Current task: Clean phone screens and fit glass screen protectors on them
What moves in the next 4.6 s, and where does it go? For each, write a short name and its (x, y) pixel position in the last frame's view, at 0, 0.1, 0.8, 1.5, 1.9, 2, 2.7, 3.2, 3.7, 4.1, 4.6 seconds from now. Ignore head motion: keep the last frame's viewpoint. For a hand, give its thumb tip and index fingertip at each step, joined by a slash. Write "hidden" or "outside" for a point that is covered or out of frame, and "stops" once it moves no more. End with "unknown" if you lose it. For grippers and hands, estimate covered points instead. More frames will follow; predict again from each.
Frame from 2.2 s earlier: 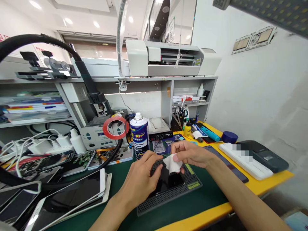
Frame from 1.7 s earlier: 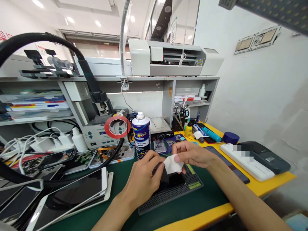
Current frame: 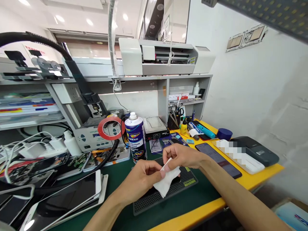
white cleaning wipe: (166, 180) (166, 179) (155, 157) (156, 160) (154, 158) (154, 158) (154, 155) (148, 115) (146, 119) (146, 111) (139, 112)
left hand: (170, 173)/(167, 179) (169, 172)/(166, 178) (153, 156)/(156, 151) (148, 158)/(155, 156) (156, 154)/(154, 153) (156, 155)/(154, 156) (148, 161)/(155, 157) (136, 133)/(126, 121) (140, 128)/(127, 111) (144, 130)/(132, 111) (142, 130)/(135, 112)
right hand: (166, 173)/(165, 165) (165, 171)/(164, 163) (156, 157)/(156, 159) (155, 157)/(153, 159) (154, 155)/(152, 157) (155, 154)/(153, 155) (154, 155)/(153, 160) (148, 112)/(147, 115) (144, 116)/(142, 118) (147, 111)/(146, 111) (141, 112)/(137, 112)

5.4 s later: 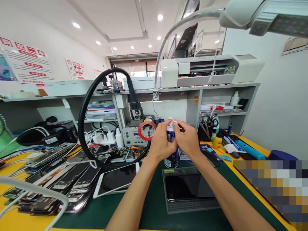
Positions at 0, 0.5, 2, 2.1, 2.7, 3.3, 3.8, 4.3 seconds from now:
white cleaning wipe: (172, 121) (171, 121) (187, 186) (185, 186) (171, 187) (188, 192) (180, 195) (169, 194)
left hand: (176, 136)/(173, 120) (175, 137)/(171, 119) (175, 137)/(170, 120) (175, 137)/(170, 120) (176, 138)/(169, 120) (163, 184)/(177, 176) (162, 184)/(175, 176) (165, 185)/(174, 181)
right hand: (174, 124)/(170, 120) (174, 125)/(171, 120) (188, 206)/(183, 183) (188, 209)/(182, 184) (169, 215)/(169, 186) (190, 219)/(183, 190) (185, 201)/(178, 199) (173, 197)/(171, 205)

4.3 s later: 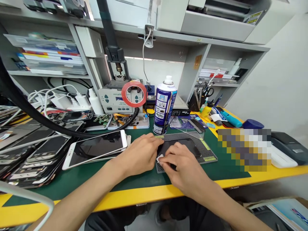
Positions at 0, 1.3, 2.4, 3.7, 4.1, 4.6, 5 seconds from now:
white cleaning wipe: (160, 158) (183, 158) (197, 154) (197, 151) stops
left hand: (156, 150)/(165, 146) (159, 151)/(165, 145) (162, 161)/(164, 143) (163, 161)/(165, 144) (176, 160)/(181, 146) (175, 154)/(177, 156) (180, 171)/(185, 166)
right hand: (165, 160)/(161, 167) (185, 157)/(184, 162) (202, 155)/(194, 156) (200, 172)/(193, 151) stops

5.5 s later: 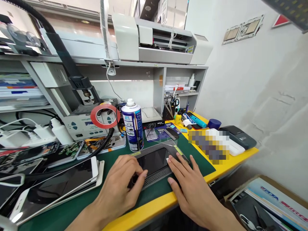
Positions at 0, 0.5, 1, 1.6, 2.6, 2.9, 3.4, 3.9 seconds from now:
white cleaning wipe: (168, 160) (154, 165) (129, 163) (160, 149) (169, 160) (159, 154) (159, 155) (160, 158)
left hand: (143, 173)/(143, 177) (136, 180)/(135, 153) (128, 180)/(132, 151) (134, 182)/(133, 153) (136, 179)/(134, 155) stops
right hand: (171, 182)/(166, 162) (156, 188)/(150, 166) (130, 183)/(128, 163) (162, 161)/(159, 148) (175, 181)/(166, 161) (161, 170)/(156, 155) (161, 169)/(157, 156) (162, 173)/(157, 158)

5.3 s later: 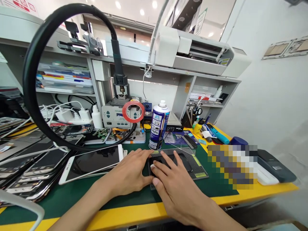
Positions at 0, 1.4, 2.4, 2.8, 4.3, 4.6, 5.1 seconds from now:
white cleaning wipe: hidden (159, 185) (158, 171) (158, 172) (152, 173) (152, 167) (174, 157)
left hand: (153, 177)/(155, 152) (151, 181)/(153, 151) (145, 171)/(153, 152) (144, 170)/(152, 152) (144, 165)/(154, 153) (145, 169)/(152, 155) (155, 173)/(154, 155)
right hand: (156, 181)/(148, 170) (164, 196)/(153, 183) (162, 190)/(155, 172) (165, 192)/(154, 175) (149, 191)/(149, 173) (152, 185)/(149, 164) (176, 169)/(171, 156)

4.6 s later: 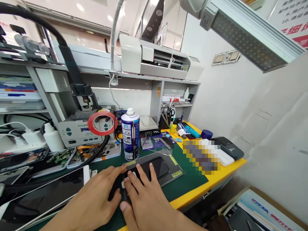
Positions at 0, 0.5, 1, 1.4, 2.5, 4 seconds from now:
white cleaning wipe: (124, 184) (149, 164) (157, 169) (151, 179) (161, 175) (153, 159)
left hand: (118, 187)/(127, 168) (129, 188)/(129, 168) (128, 190)/(129, 167) (127, 192)/(129, 167) (130, 190)/(129, 167) (130, 188)/(130, 168)
right hand: (123, 205)/(122, 180) (150, 177)/(147, 163) (159, 185)/(153, 169) (151, 203)/(145, 181) (165, 198)/(157, 175) (155, 172)/(152, 158)

